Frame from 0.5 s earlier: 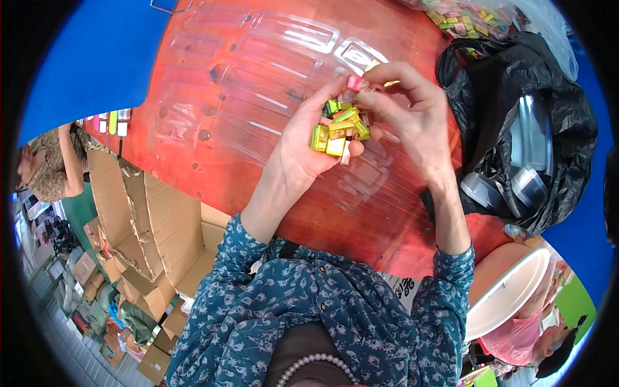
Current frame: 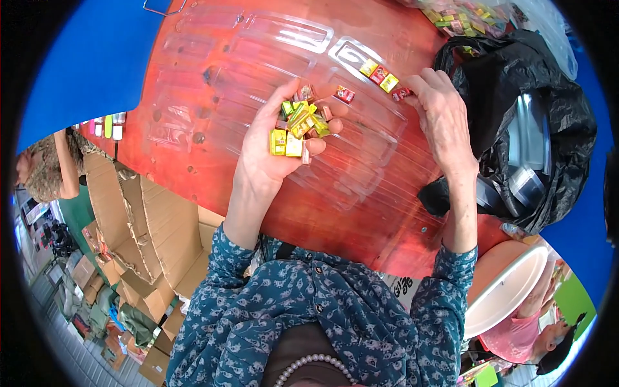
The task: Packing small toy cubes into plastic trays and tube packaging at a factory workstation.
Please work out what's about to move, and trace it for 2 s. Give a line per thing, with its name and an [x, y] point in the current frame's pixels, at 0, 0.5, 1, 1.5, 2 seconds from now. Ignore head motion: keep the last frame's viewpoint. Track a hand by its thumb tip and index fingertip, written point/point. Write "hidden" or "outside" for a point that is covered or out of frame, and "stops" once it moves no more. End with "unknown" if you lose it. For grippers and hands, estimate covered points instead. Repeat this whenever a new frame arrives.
small red toy cube: [344, 94] [344, 94] [344, 94] [357, 83] [372, 71]
right hand: [415, 98]/[409, 81] [407, 92]/[406, 85] [399, 97]/[406, 92] [350, 105]/[340, 89] [372, 85]/[367, 60]

